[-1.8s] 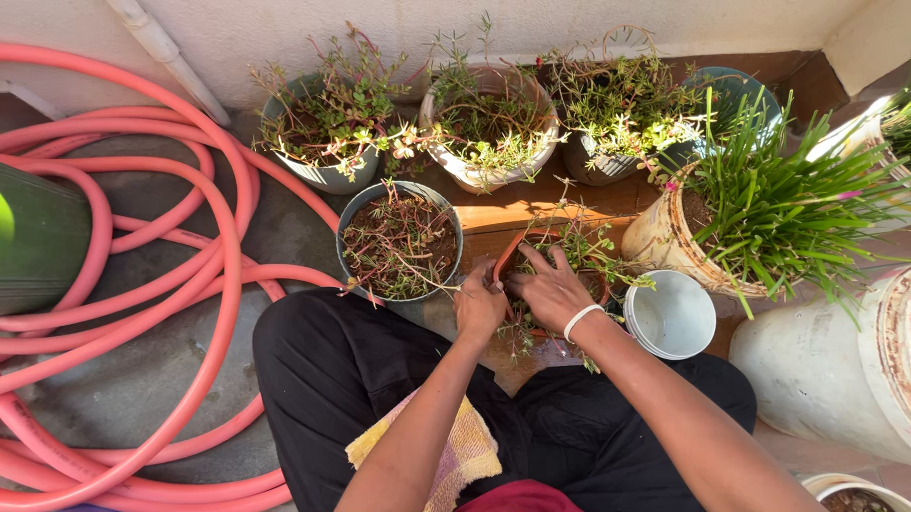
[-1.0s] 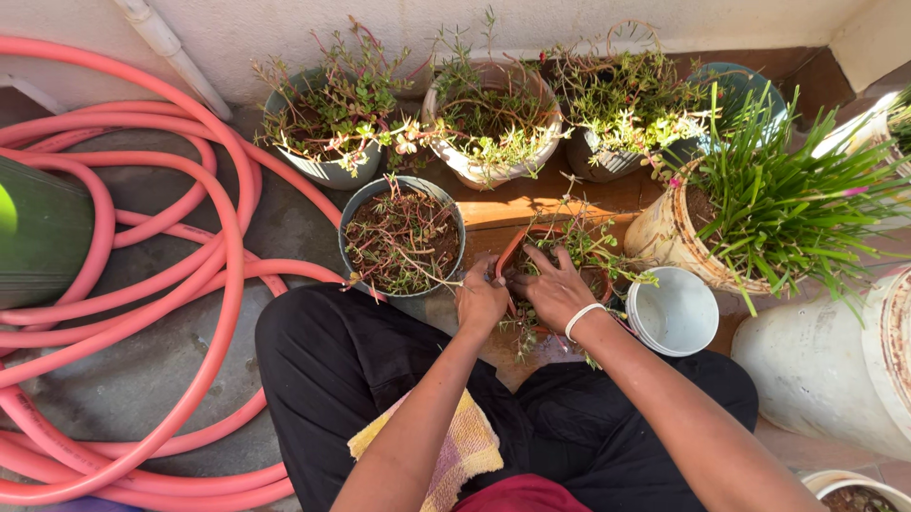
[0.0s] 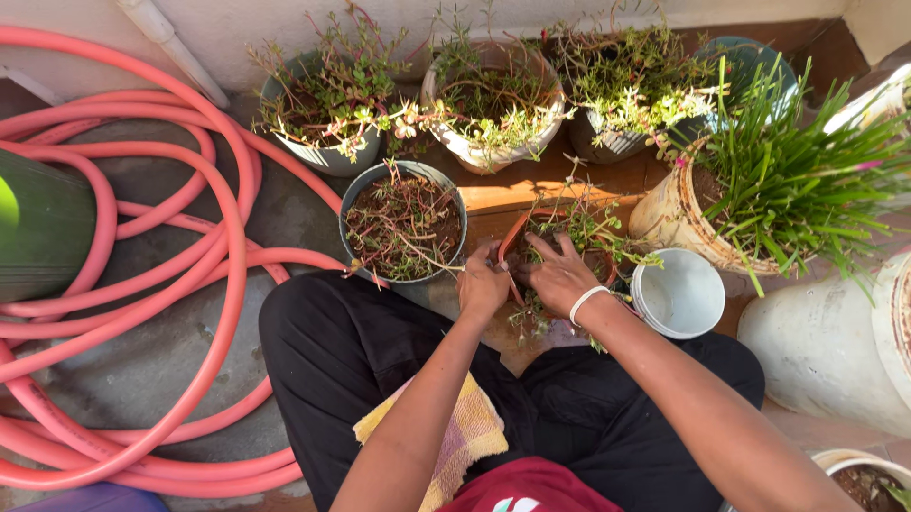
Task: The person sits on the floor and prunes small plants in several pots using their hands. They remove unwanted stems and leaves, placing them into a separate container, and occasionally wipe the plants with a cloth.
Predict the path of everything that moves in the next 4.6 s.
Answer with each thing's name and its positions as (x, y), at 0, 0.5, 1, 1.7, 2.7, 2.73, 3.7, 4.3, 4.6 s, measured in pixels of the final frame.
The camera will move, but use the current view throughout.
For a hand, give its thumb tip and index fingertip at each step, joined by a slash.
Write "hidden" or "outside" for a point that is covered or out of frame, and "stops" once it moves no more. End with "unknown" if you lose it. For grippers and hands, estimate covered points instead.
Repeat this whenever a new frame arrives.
left hand: (504, 266)/(498, 247) (505, 267)/(498, 245) (509, 283)/(498, 224) (514, 286)/(501, 225) (532, 267)/(505, 225) (530, 266)/(505, 226) (535, 280)/(517, 218) stops
right hand: (545, 283)/(532, 281) (559, 280)/(519, 268) (599, 293)/(565, 287) (575, 296)/(544, 284) (566, 299)/(540, 289) (565, 299)/(535, 290) (571, 303)/(539, 291) (550, 306)/(530, 294) (558, 314)/(551, 300)

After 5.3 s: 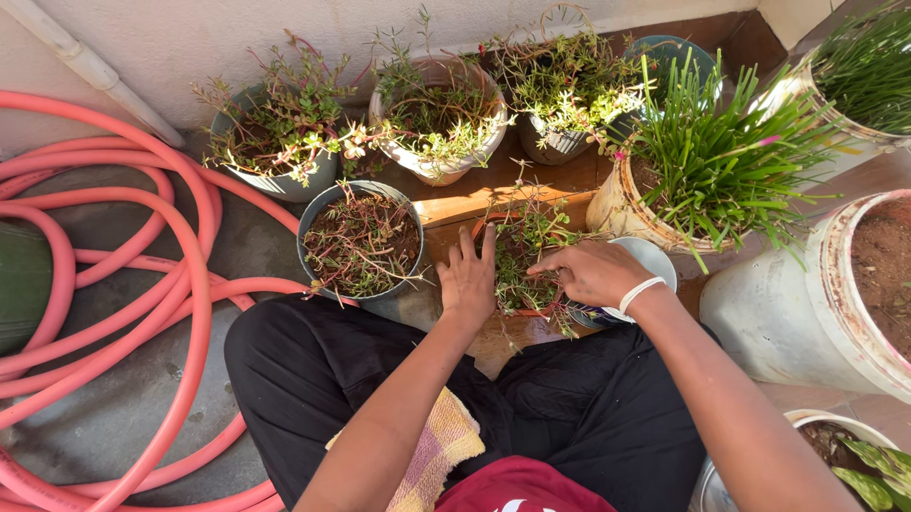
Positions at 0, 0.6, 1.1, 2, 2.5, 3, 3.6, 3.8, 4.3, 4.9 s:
left hand: (486, 298)/(487, 224) (512, 296)/(500, 215) (504, 294)/(501, 221) (499, 296)/(494, 225) (498, 295)/(493, 226) (501, 298)/(492, 225) (500, 298)/(492, 227) (501, 299)/(492, 227) (544, 314)/(547, 230) (539, 289)/(539, 266)
right hand: (572, 279)/(530, 272) (576, 273)/(551, 266) (576, 320)/(550, 306) (562, 318)/(541, 306) (556, 319)/(539, 305) (558, 324)/(557, 312) (557, 323)/(554, 311) (556, 323)/(549, 309) (607, 270)/(583, 249) (615, 276)/(598, 259)

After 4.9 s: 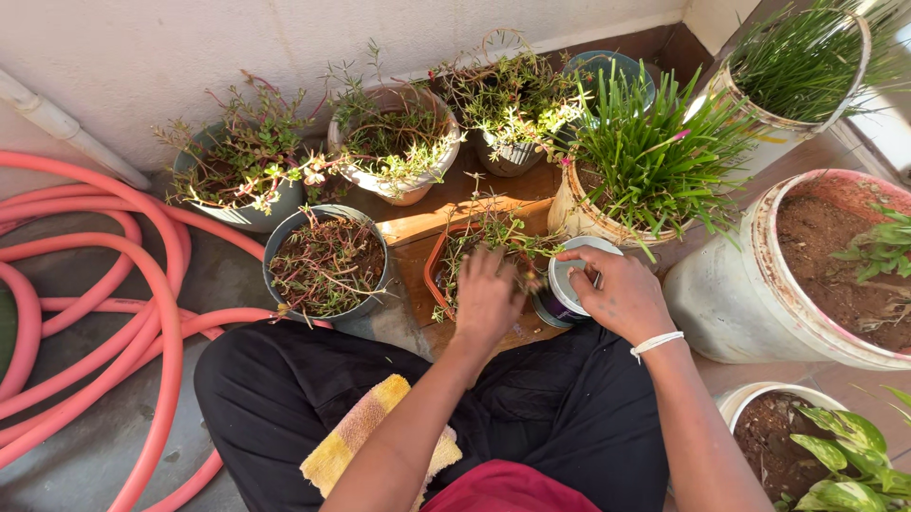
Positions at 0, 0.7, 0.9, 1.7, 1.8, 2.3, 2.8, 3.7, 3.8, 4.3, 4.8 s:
left hand: (512, 294)/(511, 271) (509, 282)/(501, 261) (510, 280)/(501, 259) (511, 278)/(499, 259) (511, 279)/(498, 260) (508, 278)/(496, 259) (509, 278)/(494, 257) (510, 275)/(493, 257) (507, 275)/(491, 259) (534, 295)/(514, 239) (539, 261)/(548, 224)
right hand: (577, 274)/(561, 260) (531, 318)/(535, 271) (531, 320)/(538, 279) (546, 299)/(540, 266) (545, 313)/(542, 269) (530, 341)/(530, 290) (537, 326)/(533, 292) (599, 261)/(594, 265) (598, 269)/(589, 267) (573, 288)/(578, 289) (573, 295)/(572, 290)

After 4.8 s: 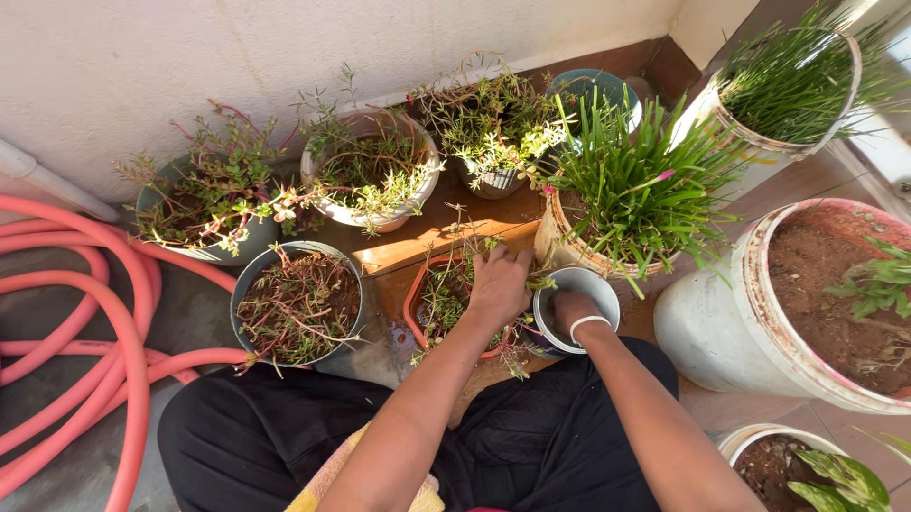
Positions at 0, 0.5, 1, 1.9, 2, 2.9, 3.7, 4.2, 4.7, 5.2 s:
left hand: (519, 292)/(528, 252) (485, 312)/(494, 292) (480, 321)/(486, 300) (474, 339)/(482, 308) stops
right hand: (558, 319)/(557, 312) (575, 293)/(568, 292) (508, 252)/(503, 249) (530, 305)/(503, 288) (528, 306)/(502, 285) (523, 292)/(496, 279) (535, 314)/(505, 295) (535, 315)/(503, 290) (531, 312)/(501, 287) (533, 314)/(506, 295)

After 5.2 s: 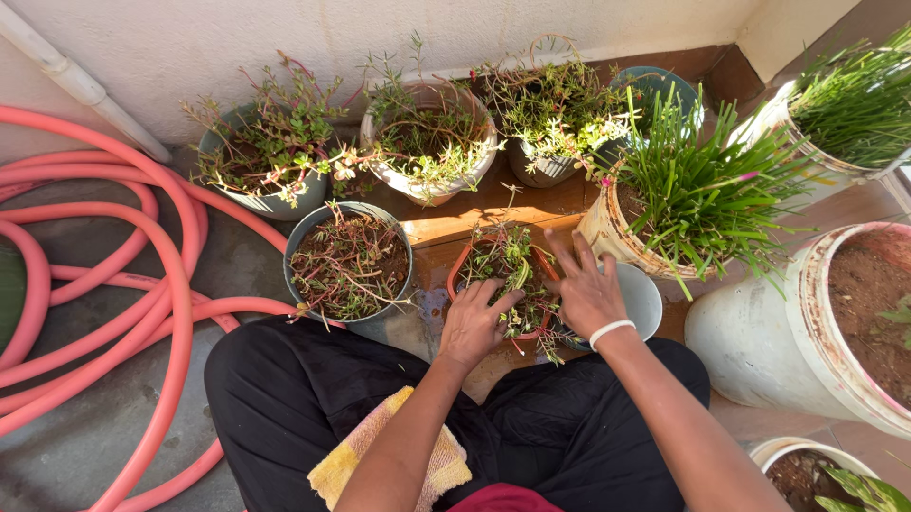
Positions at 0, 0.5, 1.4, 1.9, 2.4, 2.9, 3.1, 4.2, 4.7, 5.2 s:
orange plastic pot with plant: (504, 286) (504, 286) (504, 286) (504, 286) (504, 286) (504, 286) (504, 286) (504, 283) (535, 227) (533, 224)
left hand: (500, 324)/(520, 293) (497, 321)/(518, 290) (500, 323)/(521, 293) (500, 324)/(520, 293) (498, 321)/(519, 291) (500, 320)/(519, 289) (499, 320)/(519, 290) (455, 291)/(461, 308) (471, 224)/(484, 228) (493, 264)/(488, 246)
right hand: (570, 305)/(544, 284) (570, 314)/(544, 288) (567, 312)/(535, 290) (566, 303)/(534, 282) (569, 328)/(548, 307) (566, 325)/(545, 307) (563, 311)/(540, 283) (568, 268)/(564, 256) (569, 229)/(561, 222) (555, 219)/(548, 212)

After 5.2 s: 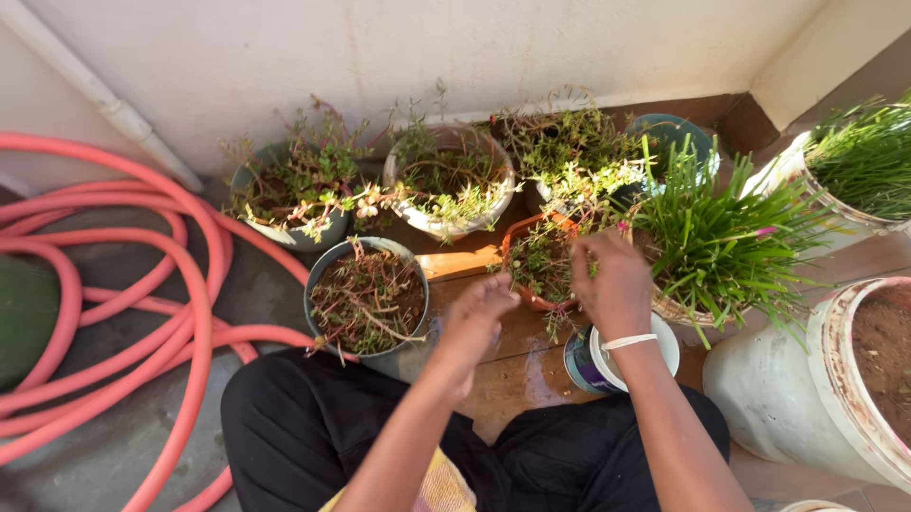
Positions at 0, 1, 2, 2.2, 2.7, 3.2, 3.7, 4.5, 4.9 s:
round blue-gray pot with reddish stems: (367, 299) (367, 299) (372, 290) (373, 292) (384, 302) (501, 369) (502, 387) (510, 399) (510, 399)
left hand: (511, 301)/(506, 282) (616, 343)/(621, 329) (314, 279)/(296, 280) (316, 293)/(316, 289) (332, 301)/(320, 296) (447, 361)/(437, 349) (442, 362)/(438, 350) (457, 285)/(456, 284) (505, 251)/(496, 249)
right hand: (572, 257)/(565, 249) (599, 343)/(602, 342) (432, 277)/(443, 255) (417, 286)/(423, 276) (438, 301)/(439, 293) (555, 380)/(551, 378) (558, 383)/(565, 377) (587, 309)/(575, 303) (582, 305)/(575, 295)

